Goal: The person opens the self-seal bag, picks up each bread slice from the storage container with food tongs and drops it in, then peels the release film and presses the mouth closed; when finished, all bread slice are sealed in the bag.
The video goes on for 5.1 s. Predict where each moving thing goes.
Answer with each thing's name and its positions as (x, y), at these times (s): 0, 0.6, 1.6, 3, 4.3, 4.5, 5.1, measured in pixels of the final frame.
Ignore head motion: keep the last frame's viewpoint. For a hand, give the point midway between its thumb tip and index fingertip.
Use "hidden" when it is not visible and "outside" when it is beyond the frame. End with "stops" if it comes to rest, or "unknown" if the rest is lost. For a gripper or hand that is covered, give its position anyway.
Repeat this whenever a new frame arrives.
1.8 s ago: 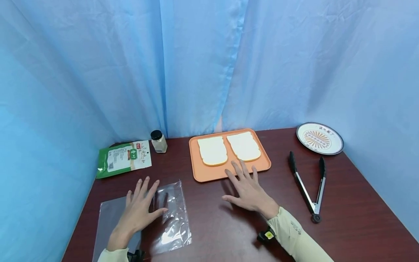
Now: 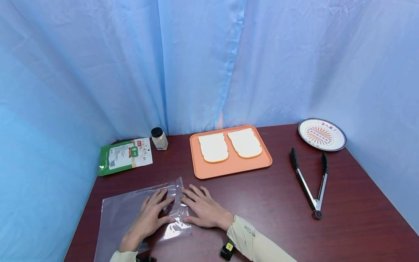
left hand: (178, 207) (175, 203) (172, 199) stops

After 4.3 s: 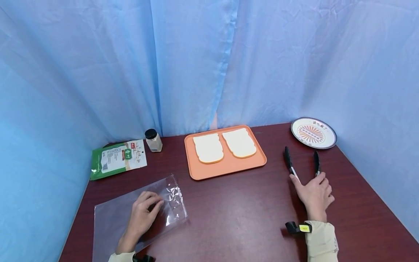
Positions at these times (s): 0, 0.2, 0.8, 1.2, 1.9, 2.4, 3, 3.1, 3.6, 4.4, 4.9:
metal food tongs with black tips: (306, 180) (306, 180) (306, 180) (306, 180) (306, 181) (307, 180) (303, 173) (298, 173) (281, 172) (262, 171) (261, 170)
right hand: (310, 173) (308, 173) (307, 171) (308, 172) (308, 173) (308, 171) (302, 165) (298, 164) (278, 165) (259, 166) (259, 164)

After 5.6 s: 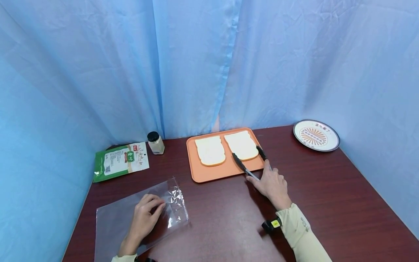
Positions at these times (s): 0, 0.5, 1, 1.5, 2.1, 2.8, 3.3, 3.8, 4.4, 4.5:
metal food tongs with black tips: (262, 172) (263, 171) (266, 173) (269, 174) (271, 180) (256, 193) (246, 199) (238, 202) (232, 203) (231, 203)
white bread slice: (242, 146) (241, 144) (243, 143) (241, 145) (238, 152) (211, 175) (199, 188) (192, 198) (186, 205) (185, 205)
right hand: (260, 168) (261, 167) (264, 168) (266, 171) (268, 179) (254, 192) (244, 200) (238, 203) (232, 204) (232, 204)

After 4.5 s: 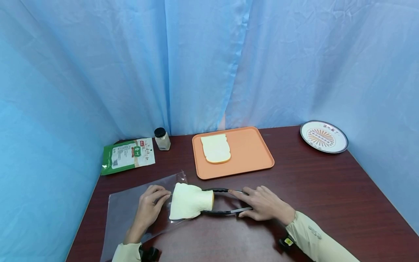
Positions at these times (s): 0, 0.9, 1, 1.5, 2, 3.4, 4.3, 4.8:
metal food tongs with black tips: (236, 202) (226, 202) (225, 202) (221, 200) (221, 200) (217, 199) stops
white bread slice: (190, 202) (180, 205) (179, 205) (175, 205) (175, 203) (172, 204) stops
right hand: (236, 202) (226, 203) (225, 203) (222, 200) (221, 200) (218, 199) stops

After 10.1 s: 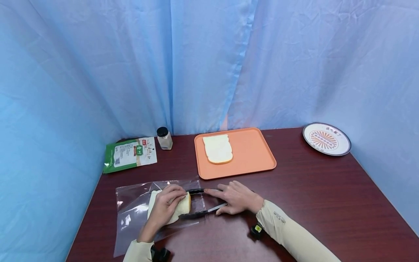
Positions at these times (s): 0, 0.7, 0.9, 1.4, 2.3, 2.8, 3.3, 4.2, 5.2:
metal food tongs with black tips: (212, 201) (210, 202) (209, 202) (208, 202) (208, 202) (206, 202) (206, 200) (205, 202) (202, 201)
white bread slice: (168, 206) (165, 208) (165, 208) (164, 208) (164, 208) (161, 208) (162, 207) (160, 210) (158, 210)
right hand: (213, 202) (211, 202) (210, 202) (210, 202) (209, 202) (207, 202) (207, 201) (207, 203) (203, 202)

